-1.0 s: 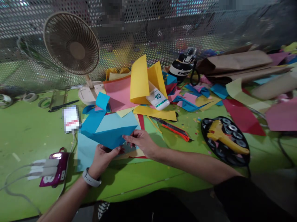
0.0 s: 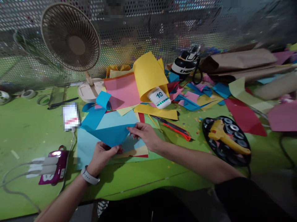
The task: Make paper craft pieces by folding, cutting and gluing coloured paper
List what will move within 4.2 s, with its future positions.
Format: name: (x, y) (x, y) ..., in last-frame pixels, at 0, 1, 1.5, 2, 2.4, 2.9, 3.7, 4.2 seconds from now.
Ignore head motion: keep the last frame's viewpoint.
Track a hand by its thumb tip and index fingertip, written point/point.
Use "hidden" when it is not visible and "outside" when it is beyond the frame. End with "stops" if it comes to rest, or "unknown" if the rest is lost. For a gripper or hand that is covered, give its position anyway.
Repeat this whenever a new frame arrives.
folded blue paper triangle: (112, 136) (110, 135) (111, 135) (112, 129) (122, 141) (120, 131) stops
left hand: (121, 147)/(121, 149) (120, 146)/(120, 147) (121, 146)/(121, 147) (100, 133)/(111, 138) (116, 141)/(114, 142) (113, 135)/(112, 134) stops
right hand: (127, 128)/(132, 133) (131, 123)/(134, 125) (126, 130)/(132, 134) (133, 125)/(133, 126) (134, 125)/(134, 133) (124, 134)/(129, 137) (176, 116)/(182, 117) (175, 118)/(173, 113)

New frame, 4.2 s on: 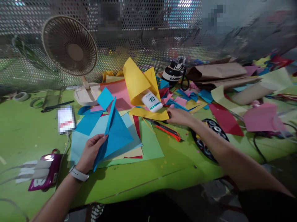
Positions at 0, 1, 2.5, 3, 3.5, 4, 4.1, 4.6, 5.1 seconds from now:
black-handled scissors: hidden (196, 123) (146, 145) stops
right hand: (167, 121)/(166, 116) (198, 130)/(202, 128) (146, 155)/(152, 149) (147, 156)/(151, 149) (147, 156)/(152, 149) (147, 155)/(152, 148) (146, 155)/(153, 149) (146, 154)/(153, 149) (144, 156)/(150, 151)

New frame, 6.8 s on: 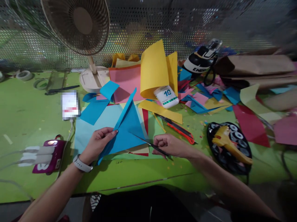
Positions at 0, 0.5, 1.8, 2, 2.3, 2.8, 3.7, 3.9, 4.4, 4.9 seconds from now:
folded blue paper triangle: (127, 132) (130, 134) stops
left hand: (118, 133)/(117, 133) (120, 135)/(120, 135) (122, 137)/(122, 138) stops
right hand: (151, 156)/(158, 150) (149, 158)/(155, 151) (148, 160)/(154, 151) (147, 158)/(153, 151) (145, 157)/(153, 152) (146, 158)/(153, 152) (146, 158)/(152, 151) (146, 158)/(153, 152) (146, 157)/(152, 152) (150, 157)/(155, 152)

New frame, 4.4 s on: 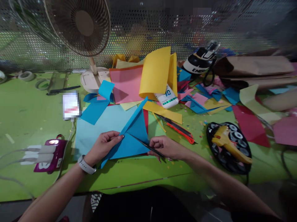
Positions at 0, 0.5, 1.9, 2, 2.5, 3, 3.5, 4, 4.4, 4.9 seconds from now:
folded blue paper triangle: (132, 136) (131, 135) (123, 131) (122, 131) (123, 138) (125, 137) (126, 139) stops
black-handled scissors: (146, 146) (148, 146) (157, 112) stops
left hand: (123, 137)/(123, 139) (123, 136)/(122, 137) (116, 131)/(115, 130) (117, 130)/(115, 130) (121, 135)/(118, 137) (119, 133)/(120, 126) (115, 137)/(126, 132) (117, 138)/(125, 132) (121, 140)/(127, 134) (121, 141)/(128, 136)
right hand: (146, 156)/(152, 151) (150, 156)/(155, 151) (161, 112)/(160, 113) (157, 113)/(155, 107) (141, 141)/(135, 141) (137, 141)/(132, 140) (136, 141)/(130, 139) (134, 140)/(130, 139) (135, 138)/(134, 140) (135, 136)/(136, 140)

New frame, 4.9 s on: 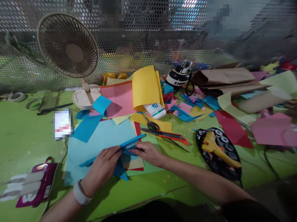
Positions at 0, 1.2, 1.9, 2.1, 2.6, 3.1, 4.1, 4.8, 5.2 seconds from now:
left hand: (117, 158)/(123, 152) (121, 159)/(123, 155) (120, 159)/(118, 153) (119, 158)/(118, 152) (118, 161)/(120, 152) (122, 172)/(123, 155) (126, 180)/(124, 156) stops
right hand: (129, 152)/(132, 156) (128, 150)/(130, 153) (129, 152)/(132, 148) (128, 154)/(131, 149) (125, 153)/(123, 148) (124, 150)/(122, 147) (133, 172)/(126, 157) stops

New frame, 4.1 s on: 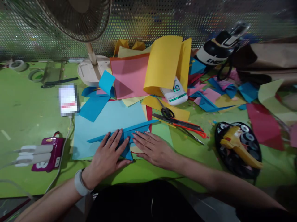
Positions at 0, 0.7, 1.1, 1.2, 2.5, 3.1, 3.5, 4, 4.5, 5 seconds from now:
left hand: (130, 161)/(130, 138) (130, 161)/(131, 139) (130, 161)/(131, 140) (130, 161)/(131, 140) (135, 164)/(131, 141) (135, 169)/(131, 141) (136, 172)/(131, 142) (136, 170)/(131, 142) (134, 143)/(125, 150) (141, 145)/(125, 154)
right hand: (137, 154)/(132, 140) (138, 154)/(131, 141) (138, 154)/(132, 141) (138, 154)/(132, 140) (143, 153)/(137, 140) (130, 145)/(142, 144) (138, 145)/(151, 142) (129, 145)/(142, 142) stops

